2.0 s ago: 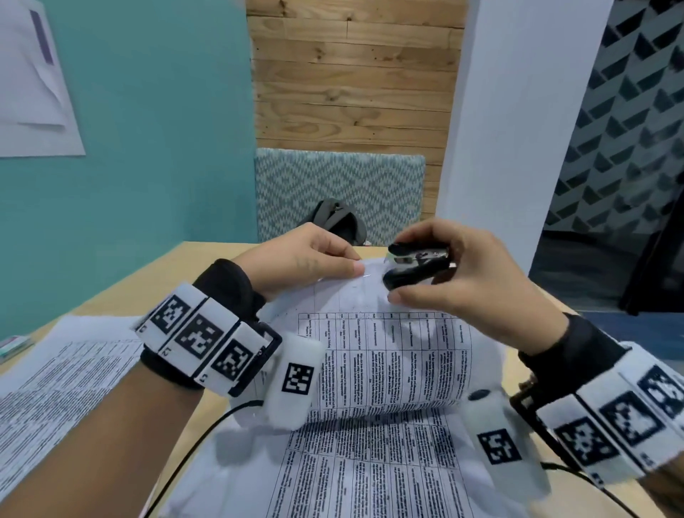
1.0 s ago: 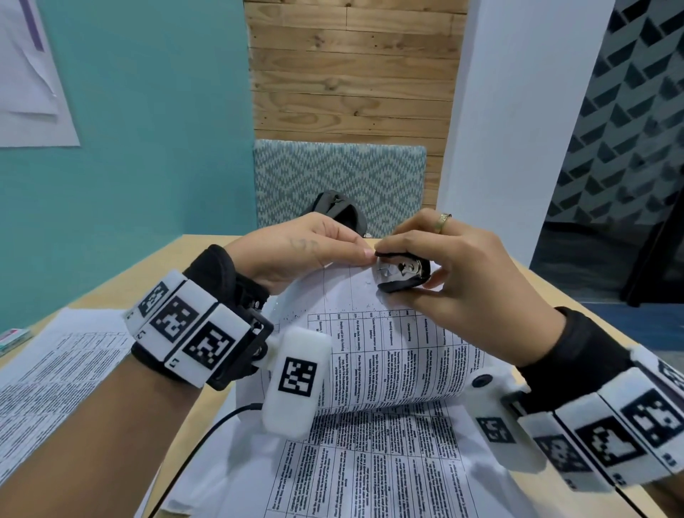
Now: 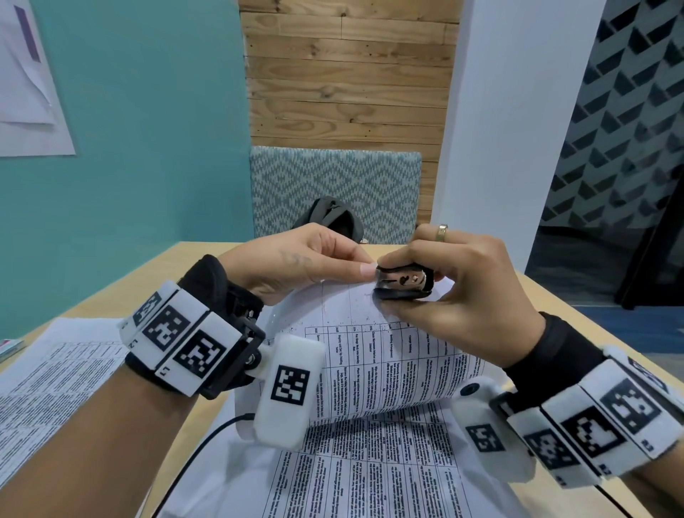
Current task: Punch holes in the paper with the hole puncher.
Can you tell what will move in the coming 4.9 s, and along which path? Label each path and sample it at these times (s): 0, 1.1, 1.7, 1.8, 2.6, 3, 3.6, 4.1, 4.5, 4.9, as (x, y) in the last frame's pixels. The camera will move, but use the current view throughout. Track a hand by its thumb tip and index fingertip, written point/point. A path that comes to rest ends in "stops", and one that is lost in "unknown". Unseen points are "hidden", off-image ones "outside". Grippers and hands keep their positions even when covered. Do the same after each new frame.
black staple remover: (404, 282) (425, 259) (433, 255) (441, 250) (416, 278) (414, 284) (416, 284) (419, 280) (428, 266) (438, 258)
printed paper sheets: (374, 361) (383, 353) (391, 364) (392, 364) (378, 360) (379, 362) (379, 361) (380, 357) (383, 354) (391, 360)
left hand: (379, 279)/(382, 288) (385, 273)/(387, 276) (402, 278)/(394, 282) (400, 278)/(389, 285) (383, 277)/(390, 286) (382, 279)/(396, 284) (381, 279)/(393, 283) (389, 287)/(401, 284) (389, 279)/(401, 276) (394, 278)/(409, 275)
right hand: (378, 295)/(379, 271) (401, 294)/(395, 249) (404, 288)/(402, 253) (409, 282)/(405, 245) (397, 306)/(382, 264) (400, 302)/(381, 267) (399, 302)/(382, 271) (393, 299)/(387, 275) (400, 299)/(394, 259) (407, 304)/(408, 252)

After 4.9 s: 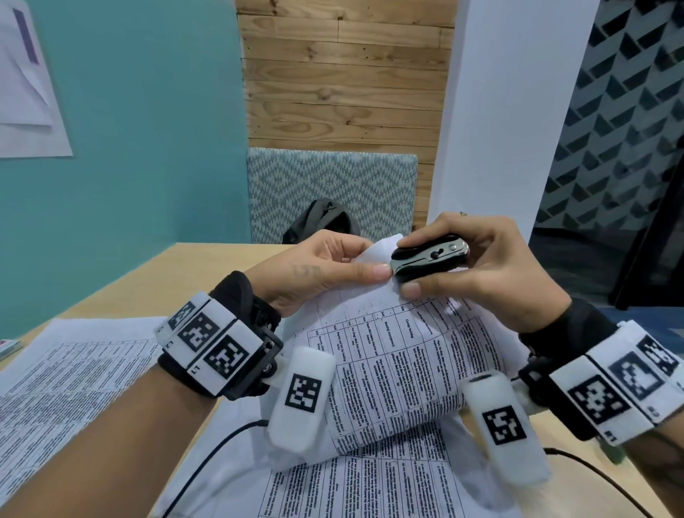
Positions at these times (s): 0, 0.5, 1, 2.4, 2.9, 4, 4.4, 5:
black staple remover: (430, 258) (457, 256) (455, 284) (409, 292) (402, 356) (419, 337) (440, 288) (437, 219)
printed paper sheets: (385, 358) (381, 347) (385, 353) (51, 295) (17, 440) (60, 384) stops
printed paper sheets: (361, 484) (361, 484) (361, 484) (361, 484) (361, 484) (377, 436) (384, 365) (353, 276)
left hand: (388, 278)/(402, 275) (372, 270)/(363, 276) (361, 290)/(381, 262) (26, 198)/outside (16, 354)/outside (323, 307)/(313, 301) (325, 219)/(314, 221) (286, 232)/(284, 217)
right hand: (400, 304)/(401, 253) (441, 299)/(428, 253) (474, 323)/(426, 294) (383, 309)/(377, 289) (388, 365)/(384, 363) (415, 345)/(414, 345) (428, 269)/(412, 276) (432, 201)/(411, 205)

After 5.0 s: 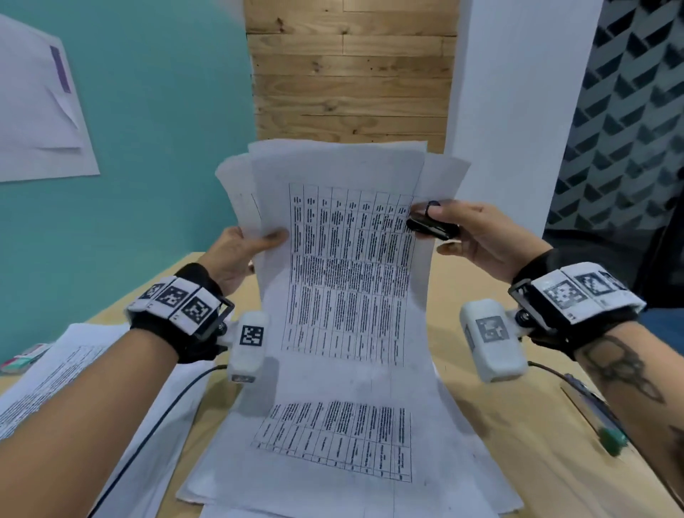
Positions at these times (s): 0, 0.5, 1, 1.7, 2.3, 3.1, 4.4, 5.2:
black staple remover: (433, 224) (468, 274) (462, 323) (461, 265) (382, 291) (385, 293) (407, 265) (421, 269)
printed paper sheets: (344, 272) (350, 258) (356, 337) (353, 328) (346, 348) (348, 348) (363, 342) (365, 337)
left hand: (294, 239)/(292, 226) (273, 246)/(301, 222) (293, 253)/(283, 229) (356, 277)/(347, 290) (371, 284)/(352, 304) (366, 285)/(358, 298) (380, 280)/(385, 281) (378, 279)/(380, 286)
right hand: (426, 208)/(409, 211) (515, 280)/(449, 245) (476, 314)/(422, 302) (451, 274)/(443, 270) (367, 319)/(356, 278) (371, 316)/(353, 283) (381, 301)/(381, 262) (400, 302)/(393, 261)

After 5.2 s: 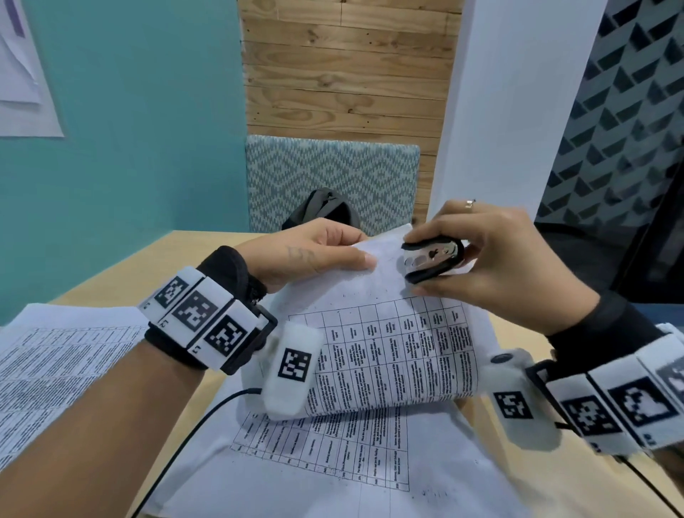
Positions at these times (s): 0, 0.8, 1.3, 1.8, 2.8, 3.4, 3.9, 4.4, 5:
black staple remover: (432, 258) (418, 275) (422, 273) (431, 258) (477, 261) (458, 298) (519, 213) (490, 229) (401, 328)
printed paper sheets: (374, 342) (373, 351) (376, 347) (379, 341) (389, 327) (382, 319) (411, 251) (349, 181) outside
left hand: (380, 268)/(382, 275) (382, 271)/(398, 283) (387, 271)/(401, 282) (397, 270)/(406, 271) (377, 261)/(365, 254) (365, 285)/(404, 248) (285, 250)/(306, 222) (235, 124)/(247, 132) outside
right hand: (406, 295)/(399, 248) (401, 297)/(385, 258) (405, 285)/(396, 267) (398, 293)/(397, 249) (471, 316)/(445, 266) (477, 348)/(420, 311) (550, 262)/(471, 210) (462, 266)/(455, 228) (389, 329)/(393, 343)

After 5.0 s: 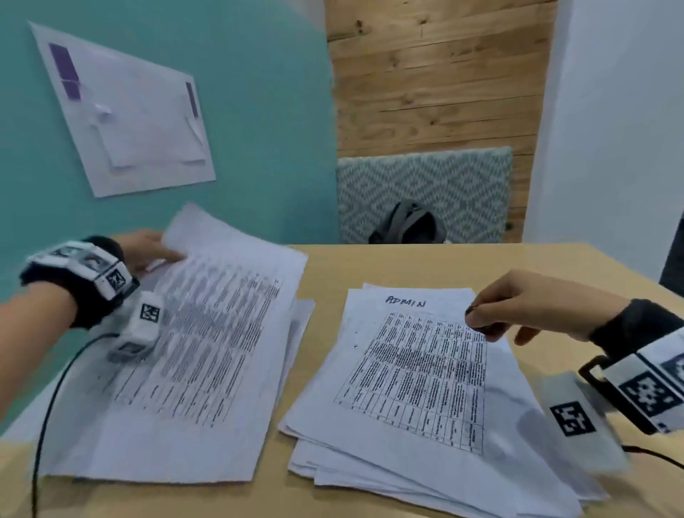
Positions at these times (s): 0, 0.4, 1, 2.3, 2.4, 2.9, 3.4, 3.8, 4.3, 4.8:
black staple remover: (473, 316) (471, 359) (505, 390) (512, 264) (507, 258) (514, 197) (551, 261) (542, 306) (523, 334) (504, 272)
printed paper sheets: (192, 342) (191, 381) (222, 341) stops
printed sheets marked ADMIN: (422, 374) (422, 374) (439, 375) (441, 311) (435, 303) (423, 251) (420, 242) (425, 285) (431, 328) (434, 324)
left hand: (179, 262)/(178, 262) (207, 295)/(184, 291) (395, 314)/(395, 283) (392, 214)/(391, 211) (389, 208)/(385, 203) (366, 215)/(370, 206) (359, 237)/(387, 220) (364, 274)/(377, 267) (453, 278)/(438, 282) (456, 287)/(445, 293)
right hand: (462, 316)/(467, 329) (465, 367)/(468, 377) (504, 398)/(503, 398) (495, 252)/(486, 258) (490, 243)/(484, 248) (496, 183)/(484, 184) (587, 289)/(524, 233) (570, 322)/(501, 277) (535, 338)/(481, 309) (481, 300)/(479, 261)

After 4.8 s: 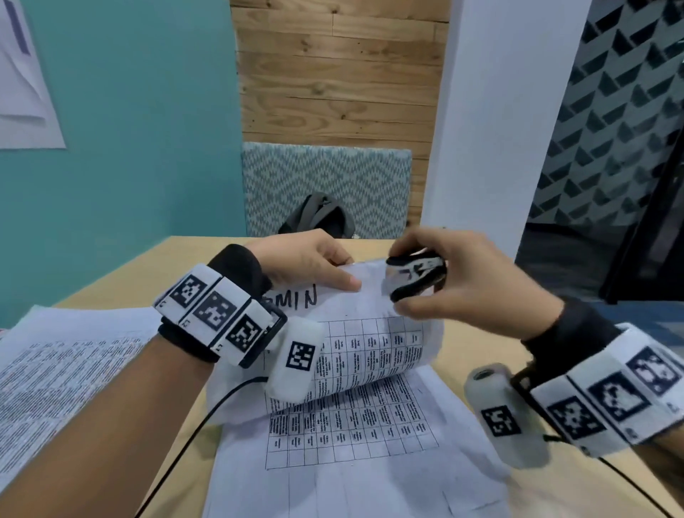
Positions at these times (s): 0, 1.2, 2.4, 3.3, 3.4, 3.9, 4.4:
black staple remover: (416, 274) (396, 292) (408, 283) (416, 284) (412, 285) (410, 293) (410, 294)
printed sheets marked ADMIN: (347, 342) (348, 354) (352, 351) (356, 352) (356, 352) (360, 356) (363, 356)
left hand: (368, 290)/(357, 296) (368, 280)/(370, 303) (373, 294)/(377, 292) (366, 292)/(365, 296) (364, 293)/(372, 298) (375, 288)/(390, 295) (377, 291)/(388, 299)
right hand: (393, 305)/(392, 262) (376, 320)/(363, 281) (377, 316)/(375, 276) (394, 311)/(388, 278) (393, 314)/(383, 273) (400, 315)/(379, 280) (400, 315)/(385, 288)

